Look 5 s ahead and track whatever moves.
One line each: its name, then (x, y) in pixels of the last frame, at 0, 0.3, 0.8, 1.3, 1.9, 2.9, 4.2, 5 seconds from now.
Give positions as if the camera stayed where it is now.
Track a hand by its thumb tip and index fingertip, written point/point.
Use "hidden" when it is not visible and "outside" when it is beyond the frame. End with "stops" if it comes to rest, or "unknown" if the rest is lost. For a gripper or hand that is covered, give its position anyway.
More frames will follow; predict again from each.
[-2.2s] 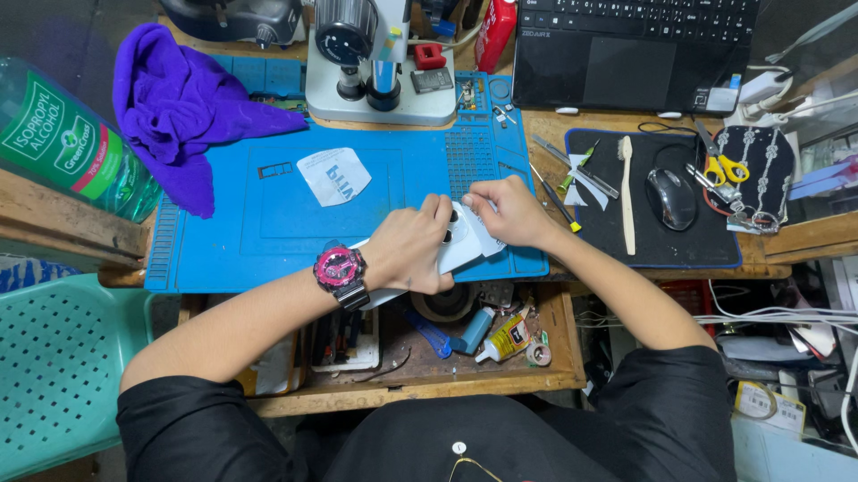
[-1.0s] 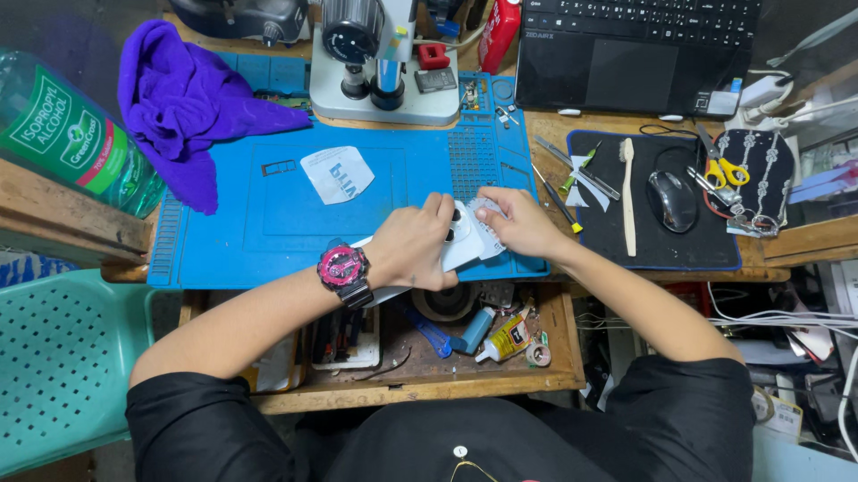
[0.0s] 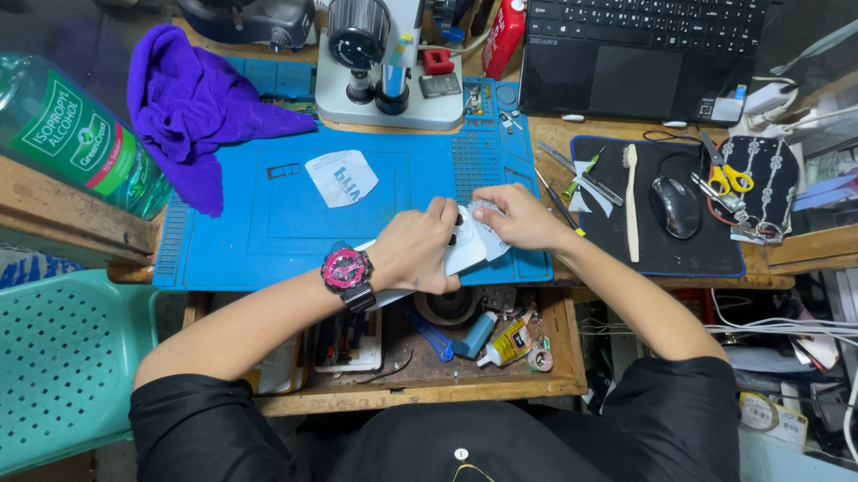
white smartphone: (424, 258) (425, 259) (425, 258) (422, 257) (413, 253) (394, 252) (396, 260) (395, 262)
thin printed plastic pry card: (489, 232) (490, 233) (489, 233) (489, 233) (488, 229) (478, 246) (486, 252) (485, 257)
left hand: (452, 278)/(444, 215) (452, 278)/(445, 218) (452, 278)/(443, 215) (463, 276)/(449, 205) (453, 250)/(446, 215) (435, 284)/(432, 217) (440, 284)/(422, 224) (445, 295)/(429, 229)
right hand: (473, 213)/(481, 219) (473, 216)/(480, 222) (475, 217)/(475, 223) (472, 213)/(473, 223) (471, 217)/(472, 225) (468, 225)/(473, 224) (468, 231)/(474, 235) (468, 235)/(473, 242)

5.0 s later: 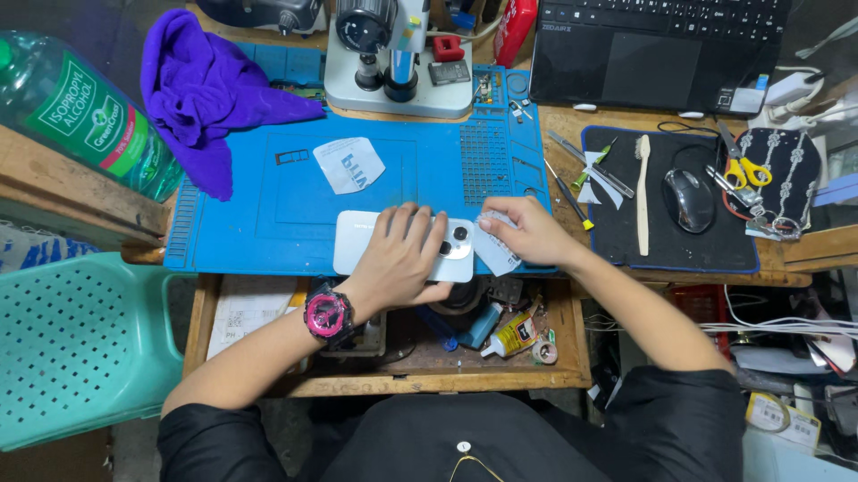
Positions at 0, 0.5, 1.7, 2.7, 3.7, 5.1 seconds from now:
white smartphone: (404, 246) (395, 238) (379, 211) (387, 233) stops
thin printed plastic pry card: (495, 245) (482, 250) (476, 268) (476, 287) stops
left hand: (453, 282)/(439, 214) (407, 285)/(396, 286) (328, 225)/(428, 187) (347, 229)/(424, 218) (354, 238)/(427, 222) (386, 236)/(420, 211)
right hand: (479, 221)/(483, 229) (476, 225)/(476, 235) (481, 243)/(476, 248) (469, 258)/(470, 268) stops

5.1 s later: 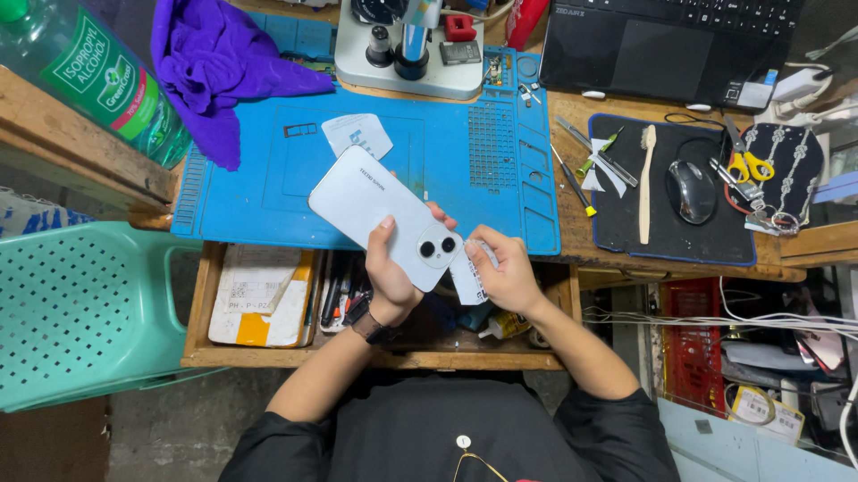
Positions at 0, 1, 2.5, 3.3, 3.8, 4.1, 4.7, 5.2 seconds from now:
white smartphone: (386, 218) (403, 217) (434, 246) (437, 278) (436, 280) (436, 280) (440, 286) (433, 288)
thin printed plastic pry card: (471, 273) (481, 305) (529, 188) (528, 207) (526, 209) (505, 197) (498, 192) (493, 199)
left hand: (387, 215)/(423, 191) (375, 208)/(439, 179) (411, 218)/(460, 219) (439, 248)/(472, 266) (439, 246)/(473, 269) (438, 244)/(470, 267) (454, 278)/(474, 273) (434, 246)/(464, 276)
right hand: (468, 244)/(468, 257) (470, 281)/(475, 287) (544, 172)/(562, 158) (505, 208)/(534, 185) (502, 211)/(527, 186) (498, 209)/(507, 170) (496, 206)/(489, 173) (491, 217)/(486, 182)

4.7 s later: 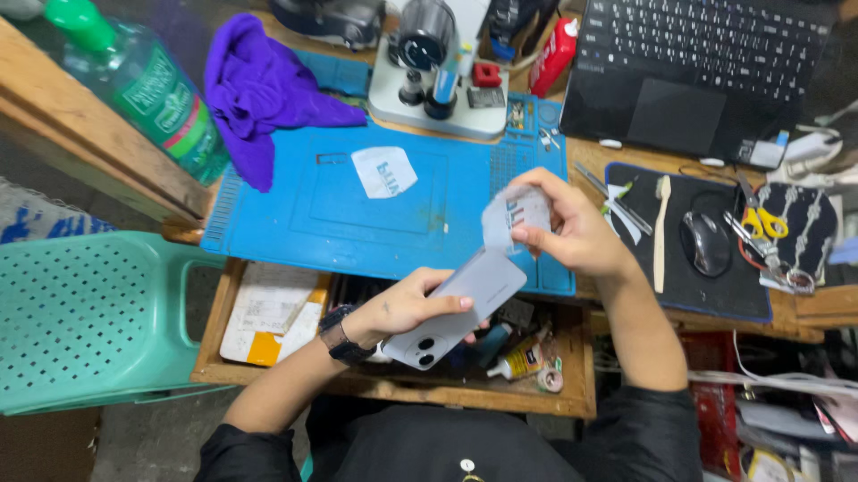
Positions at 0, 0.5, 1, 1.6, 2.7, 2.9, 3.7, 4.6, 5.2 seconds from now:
white smartphone: (454, 308) (448, 310) (451, 300) (454, 293) (464, 326) (466, 337) (455, 292) (450, 237) (454, 244)
thin printed plastic pry card: (516, 220) (510, 226) (507, 208) (494, 200) (480, 246) (485, 255) (505, 249) (513, 258) (509, 266)
left hand: (469, 301)/(488, 297) (451, 268)/(478, 300) (446, 249)/(484, 281) (443, 245)/(485, 268) (472, 306)/(506, 305) (478, 323)/(505, 316) (455, 236)/(475, 213) (451, 182)/(464, 155) (456, 190)/(464, 165)
right hand: (514, 233)/(508, 201) (508, 243)/(504, 210) (508, 223)/(499, 181) (490, 213)/(485, 173) (485, 254)/(484, 236) (491, 265)/(486, 251) (508, 234)/(502, 237) (500, 269)/(494, 265) (493, 273)/(489, 275)

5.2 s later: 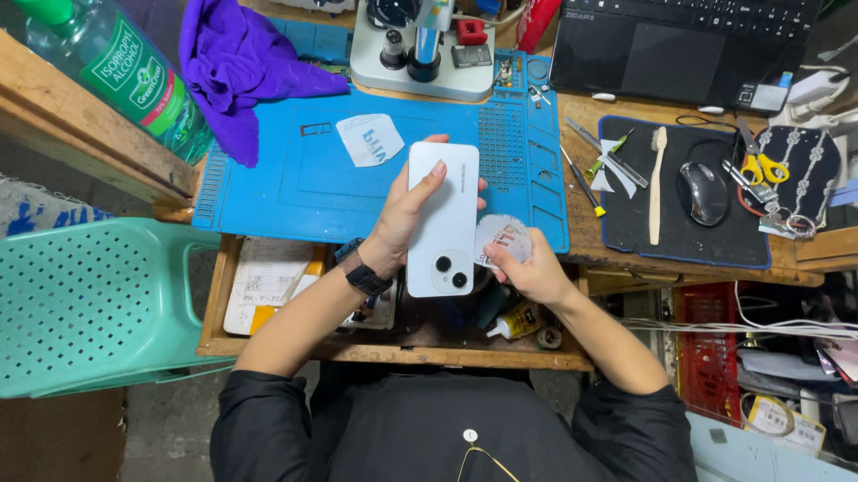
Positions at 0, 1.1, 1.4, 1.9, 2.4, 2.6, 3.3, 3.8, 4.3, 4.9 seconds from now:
white smartphone: (442, 220) (443, 230) (446, 233) (447, 239) (449, 242) (449, 240) (441, 229) (438, 224) (446, 225) (452, 228)
thin printed plastic pry card: (501, 241) (501, 255) (499, 255) (500, 257) (504, 264) (501, 266) (498, 247) (501, 228) (506, 231) (512, 237)
left hand: (441, 163)/(451, 138) (444, 178)/(447, 153) (447, 185)/(445, 157) (451, 191)/(450, 160) (457, 199)/(457, 163) (456, 199)/(456, 162) (435, 185)/(437, 150) (392, 171)/(429, 143) (400, 161)/(437, 141) (454, 205)/(443, 139)
right hand: (485, 249)/(481, 251) (483, 259)/(480, 266) (481, 258)/(479, 268) (480, 261)/(479, 273) (485, 269)/(487, 285) (483, 270)/(484, 284) (482, 246)/(474, 247) (465, 243)/(468, 224) (472, 240)/(471, 226) (478, 244)/(478, 232)

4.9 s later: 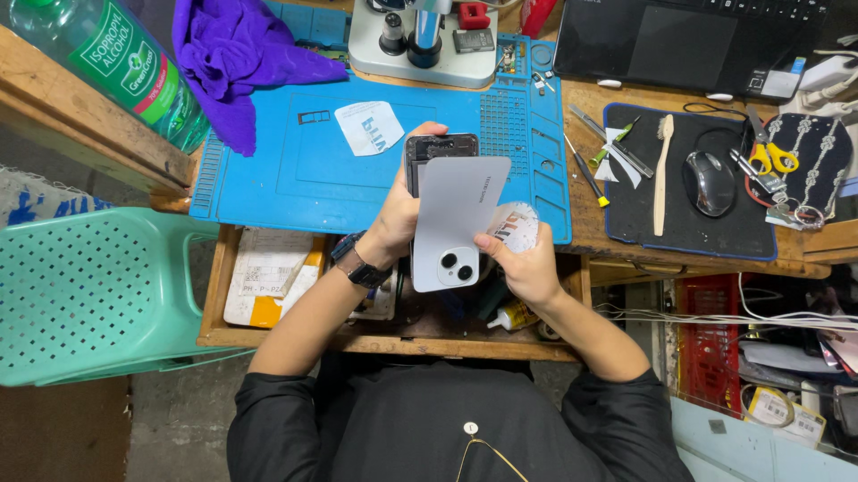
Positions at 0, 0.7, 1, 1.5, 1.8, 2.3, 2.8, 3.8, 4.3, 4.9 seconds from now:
thin printed plastic pry card: (513, 229) (507, 229) (505, 241) (498, 248) (500, 251) (501, 256) stops
left hand: (455, 196)/(444, 127) (444, 191)/(431, 130) (448, 201)/(437, 135) (449, 197)/(436, 139) (450, 197)/(436, 143) (449, 196)/(436, 147) (452, 198)/(438, 149) stops
right hand: (479, 235)/(478, 223) (485, 237)/(482, 241) (483, 256)/(481, 256) (475, 260)/(472, 264) (475, 264)/(474, 266) (478, 267)/(478, 266) (476, 268)/(473, 267) (477, 268)/(477, 270) (480, 273)/(478, 272) (475, 269)/(474, 265)

